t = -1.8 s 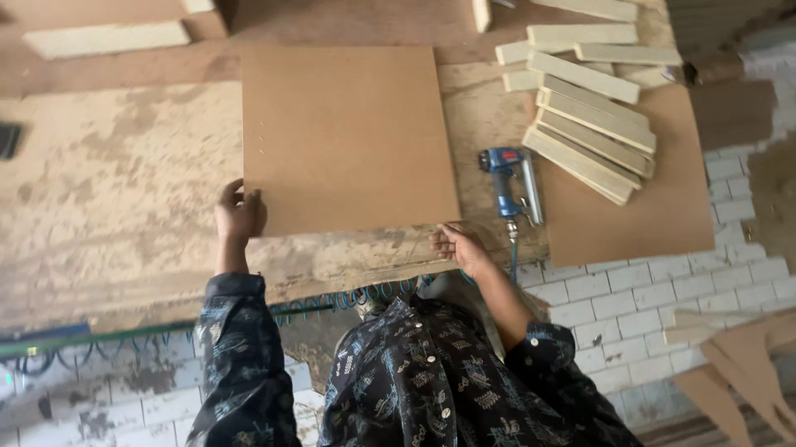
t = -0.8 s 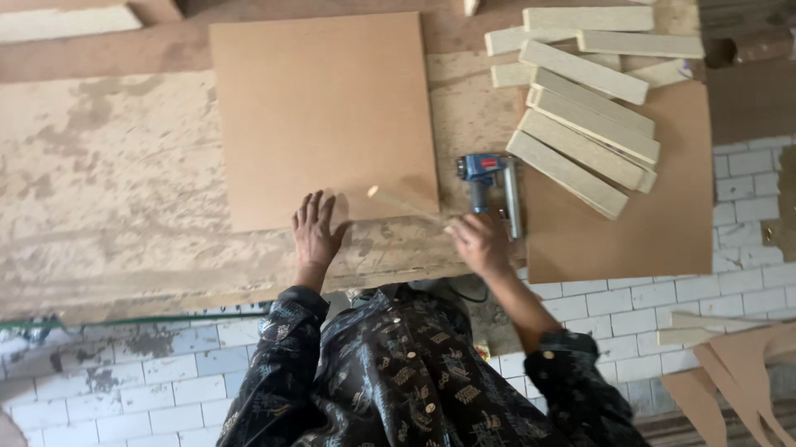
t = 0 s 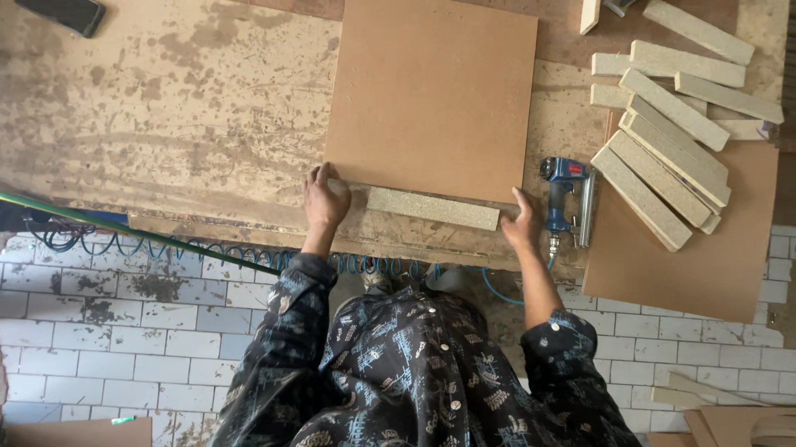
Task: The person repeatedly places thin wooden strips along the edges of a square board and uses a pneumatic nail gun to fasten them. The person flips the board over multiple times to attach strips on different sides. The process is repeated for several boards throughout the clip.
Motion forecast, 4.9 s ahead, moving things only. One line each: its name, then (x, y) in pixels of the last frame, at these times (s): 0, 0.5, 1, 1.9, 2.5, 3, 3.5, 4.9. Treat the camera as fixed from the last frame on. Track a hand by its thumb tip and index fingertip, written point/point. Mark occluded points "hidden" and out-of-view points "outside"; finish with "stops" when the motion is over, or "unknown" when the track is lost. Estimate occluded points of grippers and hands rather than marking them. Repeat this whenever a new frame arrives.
square brown board: (433, 97) (448, 120) (449, 115) (441, 115) (433, 115) (432, 115) (432, 117) (338, 108)
blue pneumatic nail gun: (565, 195) (565, 195) (565, 195) (573, 192) (437, 215) (471, 221) (567, 188) (561, 188)
left hand: (344, 188)/(332, 166) (372, 213)/(347, 188) (373, 211)/(349, 192) (410, 226)/(396, 191) (412, 225)/(399, 198) (410, 226)/(398, 200) (408, 225)/(398, 198) (176, 167)/(220, 160)
right hand: (508, 214)/(516, 187) (493, 235)/(521, 215) (500, 228)/(524, 214) (552, 216)/(584, 194) (442, 239)/(451, 232) (470, 243)/(476, 229) (554, 204)/(585, 184) (401, 195)/(401, 189)

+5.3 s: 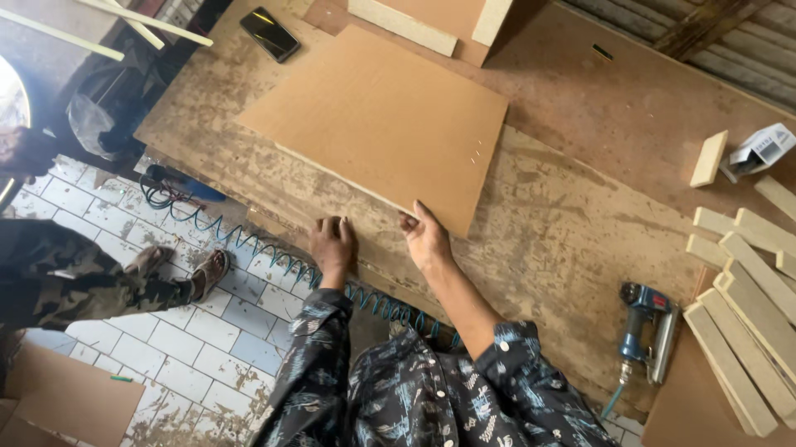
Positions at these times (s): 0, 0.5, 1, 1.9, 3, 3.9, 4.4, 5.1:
square brown board: (386, 127) outside hidden hidden hidden hidden hidden hidden
square brown board: (703, 404) (703, 404) (703, 404) (703, 404) (745, 392) (736, 403) outside outside
left hand: (343, 219)/(338, 220) (328, 222)/(325, 222) (329, 216)/(327, 220) (554, 358)/(551, 356) (637, 429)/(624, 427) (691, 445)/(656, 427) (671, 445)/(647, 432) outside
right hand: (418, 205)/(420, 197) outside (459, 241)/(456, 238) outside outside outside outside outside

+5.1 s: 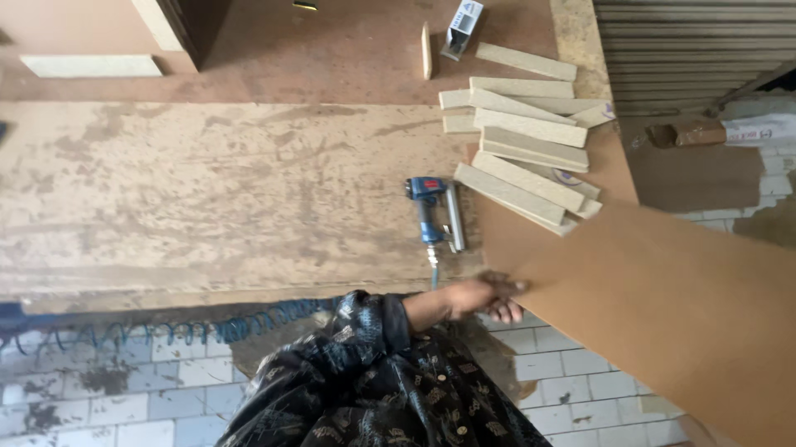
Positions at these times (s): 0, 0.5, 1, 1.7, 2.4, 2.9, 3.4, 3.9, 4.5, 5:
square brown board: (678, 310) (304, 152) (274, 167) (293, 151) (297, 144) (287, 161) (288, 168) (296, 167) (277, 173) (274, 171)
blue pneumatic nail gun: (433, 209) (433, 209) (433, 209) (433, 209) (433, 209) (433, 209) (433, 209) (433, 209) (420, 222) (332, 252)
pale wooden strip: (510, 195) (510, 195) (509, 200) (391, 223) (291, 244) (291, 244) (295, 253) hidden hidden hidden
left hand: (516, 285)/(529, 289) (198, 229)/(209, 235) (235, 243)/(239, 246) (256, 238)/(262, 242) (235, 240)/(219, 231) (245, 273)/(221, 256) (254, 271)/(228, 268) (260, 266)/(227, 263) (289, 274)/(275, 250) (287, 271)/(273, 248)
right hand: (646, 299)/(646, 298) (399, 240)/(402, 237) (503, 217)/(521, 190) (418, 244)/(426, 218) (391, 221)/(396, 197) (384, 247)/(388, 220) (375, 243)/(385, 227) (385, 245)/(398, 226) (403, 237)/(421, 234) (330, 271)/(339, 267)

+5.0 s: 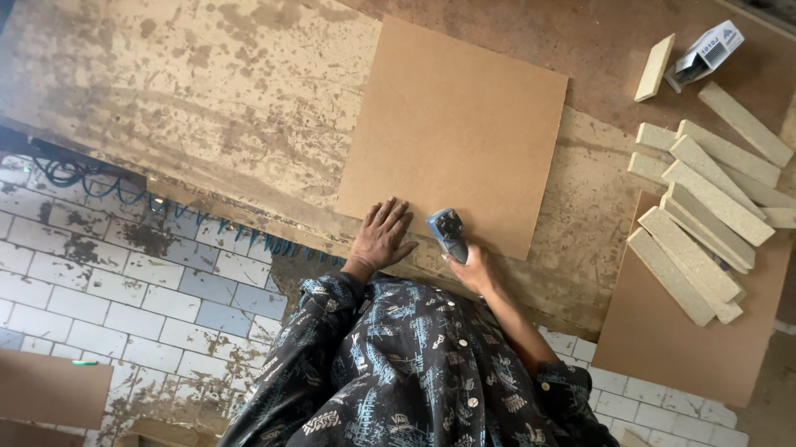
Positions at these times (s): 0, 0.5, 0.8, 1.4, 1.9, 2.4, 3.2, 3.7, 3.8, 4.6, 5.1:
square brown board: (454, 137) (455, 137) (457, 142) (455, 143) (453, 125) (465, 116) (446, 117) (443, 119) (448, 123) (436, 136) (443, 134)
blue pneumatic nail gun: (450, 236) (488, 244) (569, 243) (579, 255) stops
pale wooden strip: (690, 255) (690, 255) (690, 255) (690, 255) (695, 255) (673, 241) (418, 226) (423, 230) (423, 230) (415, 239) hidden
left hand: (415, 243)/(408, 212) (415, 243)/(410, 214) (417, 241)/(412, 209) (379, 183)/(369, 199) (466, 223)/(462, 234) (454, 214)/(453, 223) (330, 202)/(314, 191) (347, 202)/(333, 182) (351, 215)/(336, 195) (356, 230)/(332, 213) (355, 228)/(334, 210)
right hand: (446, 258)/(453, 256) (482, 263)/(494, 257) (550, 258)/(574, 254) (469, 251)/(463, 251) (648, 262)/(678, 246) (683, 267)/(678, 266) (444, 249)/(462, 226) (497, 251)/(515, 228) (492, 256)/(514, 234) (482, 254)/(502, 246) (483, 254)/(505, 248)

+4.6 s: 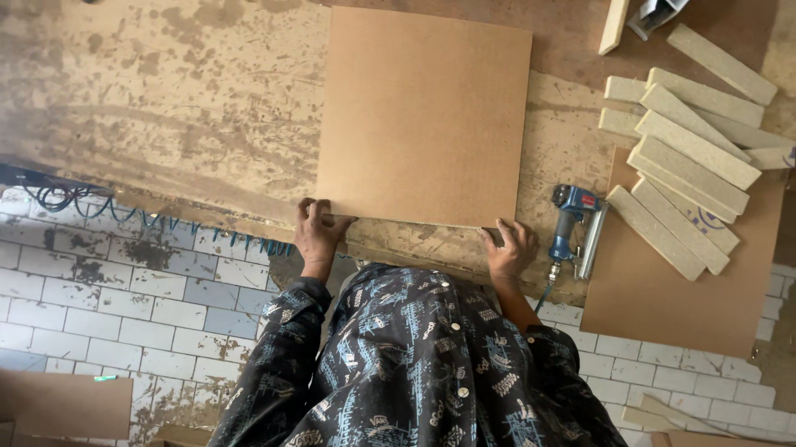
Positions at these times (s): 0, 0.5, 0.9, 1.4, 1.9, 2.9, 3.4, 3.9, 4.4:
square brown board: (424, 118) (431, 115) (430, 118) (430, 118) (422, 115) (413, 118) (408, 118) (423, 120) (413, 128)
blue pneumatic nail gun: (576, 222) (576, 222) (576, 222) (576, 222) (577, 217) (453, 223) (537, 210) (583, 229) (583, 229)
left hand: (354, 221)/(328, 206) (353, 218)/(330, 203) (354, 218)/(331, 203) (355, 220)/(330, 201) (410, 234)/(409, 215) (398, 230)/(393, 219) (388, 224)/(380, 214) (332, 154)/(330, 172) (430, 230)/(430, 238)
right hand: (482, 232)/(501, 222) (483, 232)/(504, 223) (484, 232)/(504, 224) (485, 237)/(512, 223) (549, 232)/(585, 222) (445, 240)/(459, 230) (524, 224)/(547, 210) (440, 244)/(449, 227) (618, 217)/(638, 202)

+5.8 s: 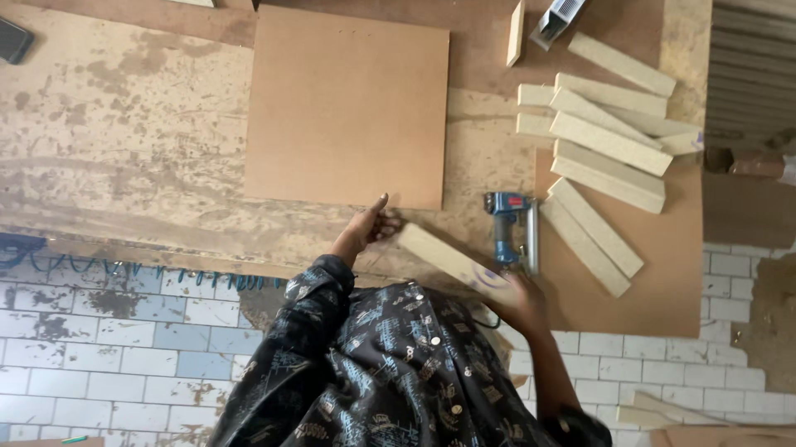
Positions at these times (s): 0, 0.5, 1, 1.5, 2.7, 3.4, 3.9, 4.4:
square brown board: (348, 108) (349, 116) (351, 120) (354, 131) (360, 135) (358, 134) (354, 132) (347, 133)
blue pneumatic nail gun: (511, 226) (511, 226) (511, 226) (511, 226) (511, 226) (511, 226) (523, 201) (362, 223)
pale wooden strip with purple stamp: (458, 264) (357, 235) (358, 224) (354, 232) (359, 232) hidden hidden hidden
left hand: (386, 199)/(391, 216) (266, 219)/(247, 209) (281, 227)/(259, 205) (291, 236)/(265, 219) (295, 233)/(274, 224) (297, 234)/(270, 224) (290, 236)/(259, 214) (291, 236)/(261, 216)
right hand: (483, 299)/(488, 277) (423, 223)/(442, 198) (438, 236)/(458, 206) (415, 242)/(442, 214) (424, 235)/(446, 224) (425, 235)/(449, 224) (509, 225)/(538, 204) (368, 243)/(381, 233)

